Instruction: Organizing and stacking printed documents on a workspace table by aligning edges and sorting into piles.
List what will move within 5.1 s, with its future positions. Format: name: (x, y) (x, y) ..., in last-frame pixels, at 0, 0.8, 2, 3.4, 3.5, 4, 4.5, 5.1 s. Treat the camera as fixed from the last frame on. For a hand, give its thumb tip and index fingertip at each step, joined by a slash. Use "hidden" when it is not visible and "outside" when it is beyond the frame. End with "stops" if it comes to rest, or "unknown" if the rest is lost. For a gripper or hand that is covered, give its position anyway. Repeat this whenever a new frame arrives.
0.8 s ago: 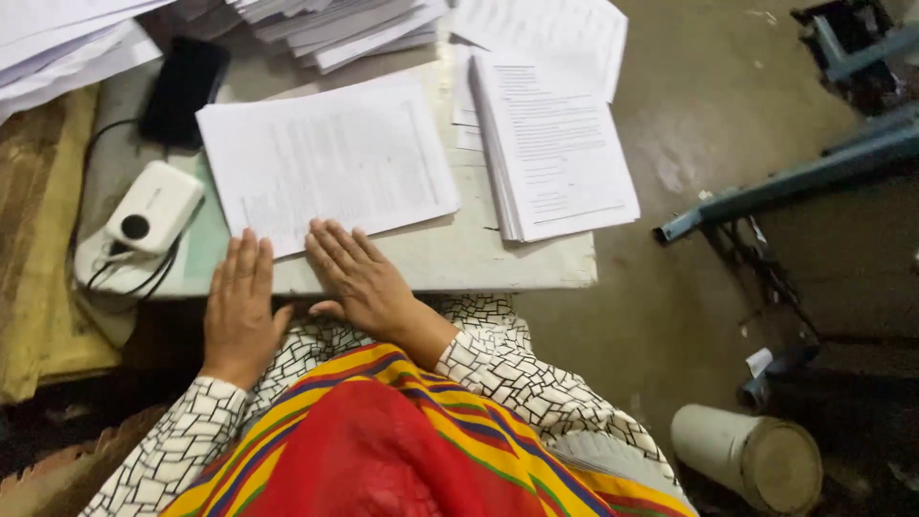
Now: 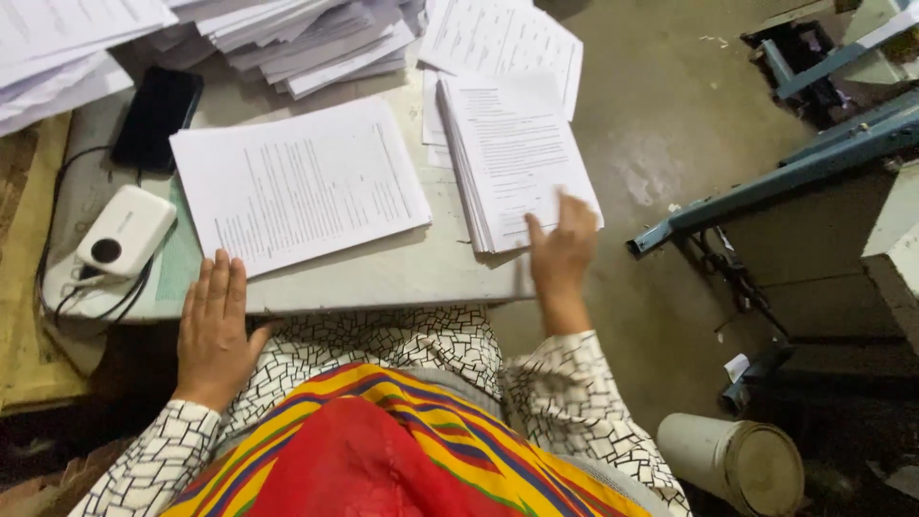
folded printed paper sheet: (520, 158) (523, 159) (496, 160) (330, 25) outside (294, 209) (294, 226) (308, 228)
left hand: (267, 329)/(241, 260) (284, 324)/(235, 262) (389, 159)/(380, 128) (171, 84)/(162, 91) (114, 50)/(107, 73) (205, 243)/(211, 235) (237, 283)/(251, 252) (238, 260)/(227, 253)
right hand: (526, 218)/(556, 198) (571, 214)/(601, 198) (603, 192)/(615, 202) (401, 158)/(413, 130) (399, 108)/(411, 100) (389, 188)/(384, 192) (384, 237)/(358, 222) (415, 214)/(403, 210)

